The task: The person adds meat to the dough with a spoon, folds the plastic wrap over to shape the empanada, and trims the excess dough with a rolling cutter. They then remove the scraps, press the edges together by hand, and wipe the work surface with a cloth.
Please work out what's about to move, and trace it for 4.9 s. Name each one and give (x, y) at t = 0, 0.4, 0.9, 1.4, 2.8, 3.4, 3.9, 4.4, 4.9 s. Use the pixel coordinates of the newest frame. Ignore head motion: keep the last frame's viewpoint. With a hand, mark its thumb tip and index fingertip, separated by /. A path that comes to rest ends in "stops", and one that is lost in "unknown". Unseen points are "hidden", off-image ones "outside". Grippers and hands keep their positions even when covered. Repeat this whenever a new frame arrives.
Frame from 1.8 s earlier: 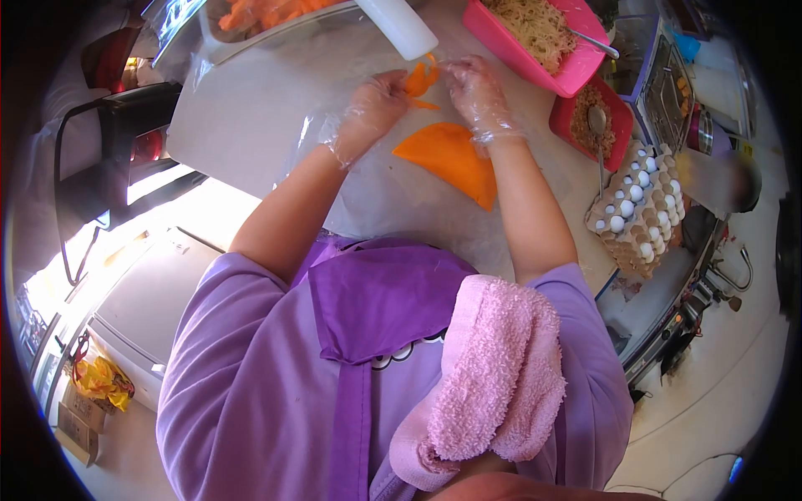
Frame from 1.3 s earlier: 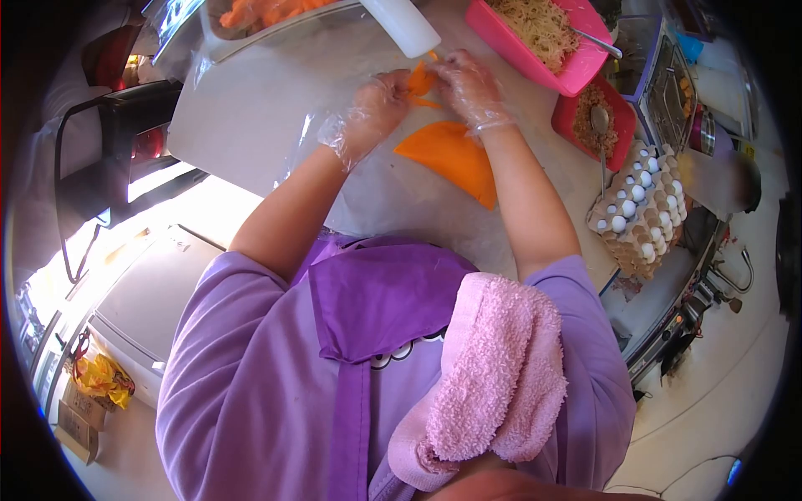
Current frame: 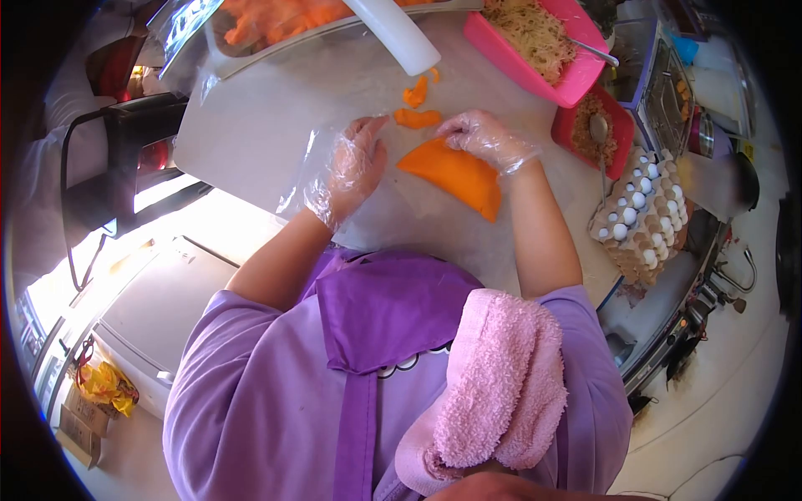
left hand: (382, 144)/(386, 119) (389, 162)/(402, 138) (403, 163)/(424, 142) (403, 165)/(424, 143) (397, 162)/(416, 136) (405, 160)/(426, 138) stops
right hand: (448, 142)/(440, 136) (431, 147)/(429, 141) (438, 142)/(429, 134) (470, 145)/(461, 132) (438, 140)/(441, 138) (449, 139)/(449, 137) (452, 137)/(456, 135) (469, 143)/(453, 133) (454, 150)/(458, 136)

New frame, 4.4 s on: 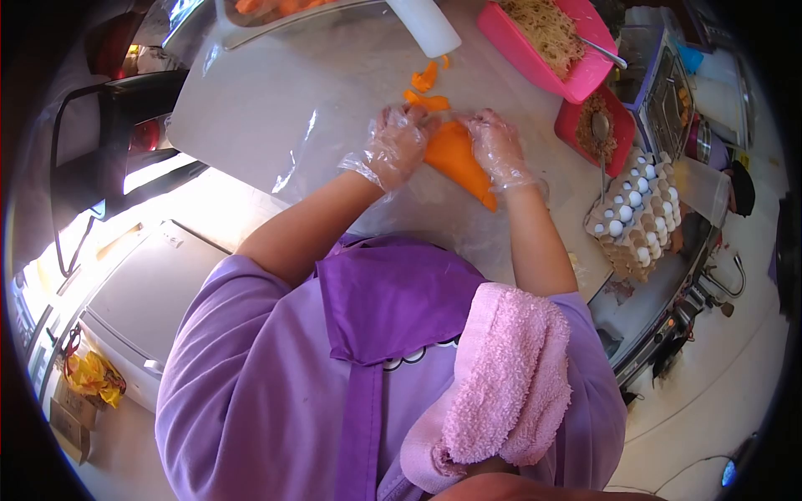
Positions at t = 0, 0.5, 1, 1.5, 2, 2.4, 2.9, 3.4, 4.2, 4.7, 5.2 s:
orange dough scraps: (426, 86) (426, 86) (426, 86) (419, 93) (410, 93) (431, 68) (443, 54) (419, 63) (356, 5) outside outside
metal rolling cutter: hidden hidden (539, 199) (539, 199) (539, 199) (539, 199) (539, 199) (539, 199) (540, 201) (541, 203) (561, 231)
left hand: (418, 141)/(438, 120) (414, 143)/(437, 121) (427, 151)/(438, 126) (372, 140)/(380, 123) (378, 144)/(386, 126) (377, 142)/(385, 124) (371, 139)/(377, 118) (404, 149)/(424, 128) (380, 10)/(379, 15) (366, 64)/(383, 8) (290, 182)/(247, 149)
right hand: (476, 131)/(459, 121) (461, 137)/(465, 123) (453, 140)/(454, 124) (419, 102)/(426, 55) (413, 103)/(412, 83) (421, 74)/(422, 58) (437, 58)/(438, 46) (424, 61)/(426, 53) (533, 170)/(544, 142) (532, 216)/(551, 199) (547, 242)/(562, 228)

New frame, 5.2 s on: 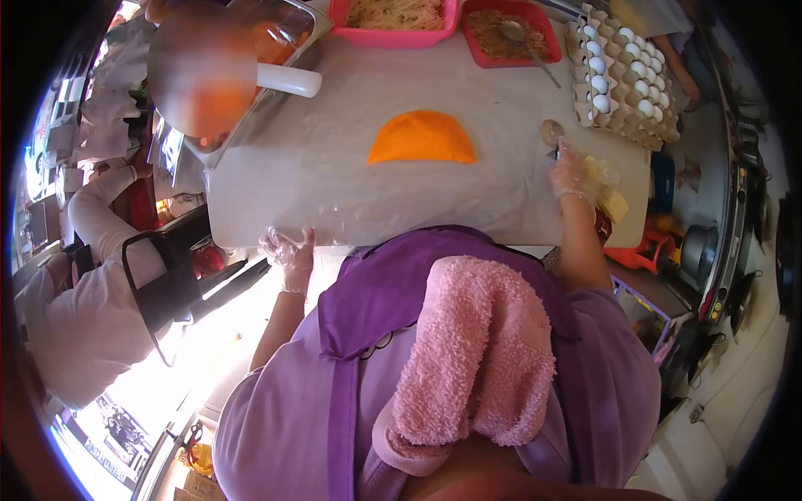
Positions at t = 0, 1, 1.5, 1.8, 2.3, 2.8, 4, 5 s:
left hand: (312, 231)/(271, 225) (374, 170)/(372, 147) (372, 161)/(375, 152) (373, 160)/(375, 152) (374, 155)/(369, 148) (376, 153)/(366, 139) (382, 130)/(359, 114) (388, 124)/(367, 106)
right hand: (555, 161)/(560, 140) (474, 154)/(477, 125) (473, 166)/(475, 154) (473, 166)/(471, 153) (472, 157)/(472, 147) (469, 157)/(479, 143) (468, 141)/(479, 114) unknown

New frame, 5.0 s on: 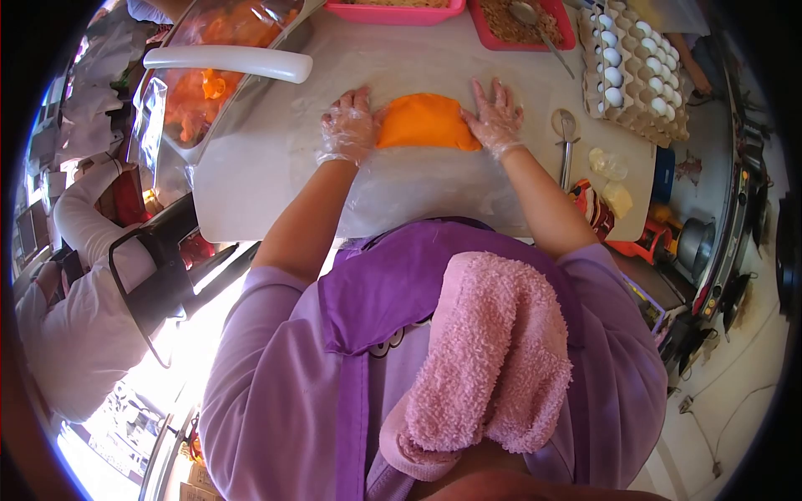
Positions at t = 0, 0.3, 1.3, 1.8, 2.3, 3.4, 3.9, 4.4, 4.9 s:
red multicolored striped cloth: (593, 209) (593, 209) (593, 209) (593, 209) (593, 209) (586, 216) (498, 170) (507, 175) (500, 161)
left hand: (386, 108)/(363, 88) (393, 94)/(374, 80) (423, 97)/(403, 65) (412, 82)/(415, 75) (421, 98)/(430, 81) (439, 210)/(458, 199) stops

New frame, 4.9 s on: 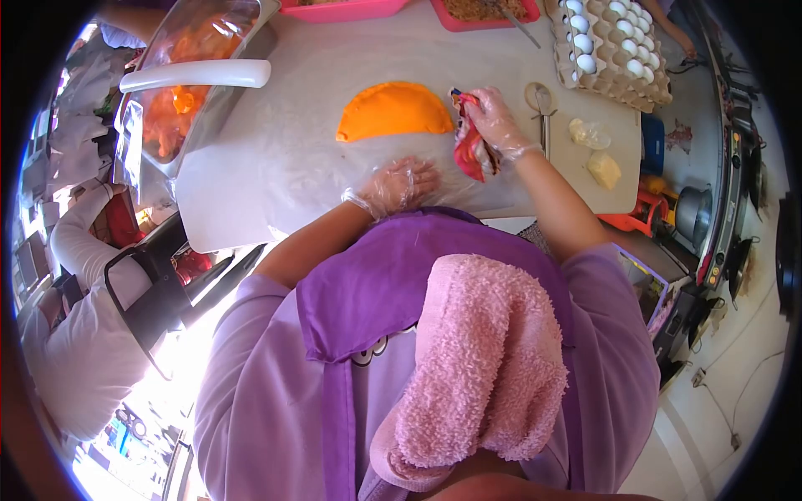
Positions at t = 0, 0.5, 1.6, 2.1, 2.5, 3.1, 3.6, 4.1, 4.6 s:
red multicolored striped cloth: (472, 140) (460, 130) (475, 152) (479, 156) (484, 159) (499, 162) (473, 165) (504, 153) (517, 136)
right hand: (467, 105)/(469, 91) (441, 100)/(437, 92) (468, 135)/(455, 121) (472, 144)/(459, 132) (470, 148)/(458, 140) (479, 141)/(472, 136) (466, 150)/(455, 143) (496, 129)/(486, 119) (558, 105)/(537, 93)

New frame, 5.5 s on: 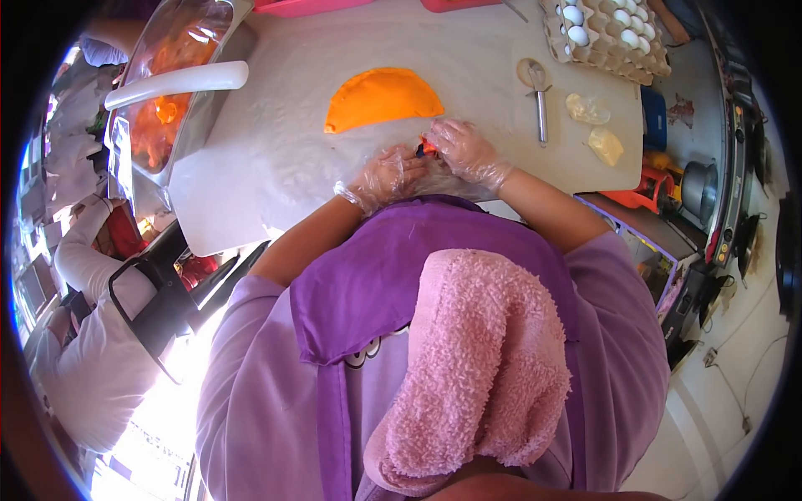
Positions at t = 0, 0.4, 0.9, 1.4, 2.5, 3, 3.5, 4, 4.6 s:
orange half-moon empanada: (383, 99) (383, 99) (383, 99) (383, 99) (381, 94) (421, 81) (520, 83) (549, 93) (558, 96)
red multicolored striped cloth: (435, 147) (465, 129) (575, 160) (577, 154) stops
clear plastic sheet: (378, 134) (378, 134) (378, 134) (381, 136) (394, 131) (394, 117) (414, 106) (390, 121) (416, 129)
left hand: (410, 186)/(424, 172) (408, 185)/(426, 170) (336, 205)/(341, 206) (305, 214)/(325, 210) (329, 84)/(362, 58) (374, 61)/(418, 43) (381, 45)/(443, 20) (310, 151)/(303, 131) (340, 164)/(338, 124)
right hand: (441, 153)/(428, 135) (467, 135)/(456, 113) (566, 152)/(561, 136) (326, 215)/(309, 184) (360, 218)/(312, 204) (437, 61)/(422, 57) (536, 80)/(506, 54) (574, 81)/(549, 64) (585, 90)/(565, 72)

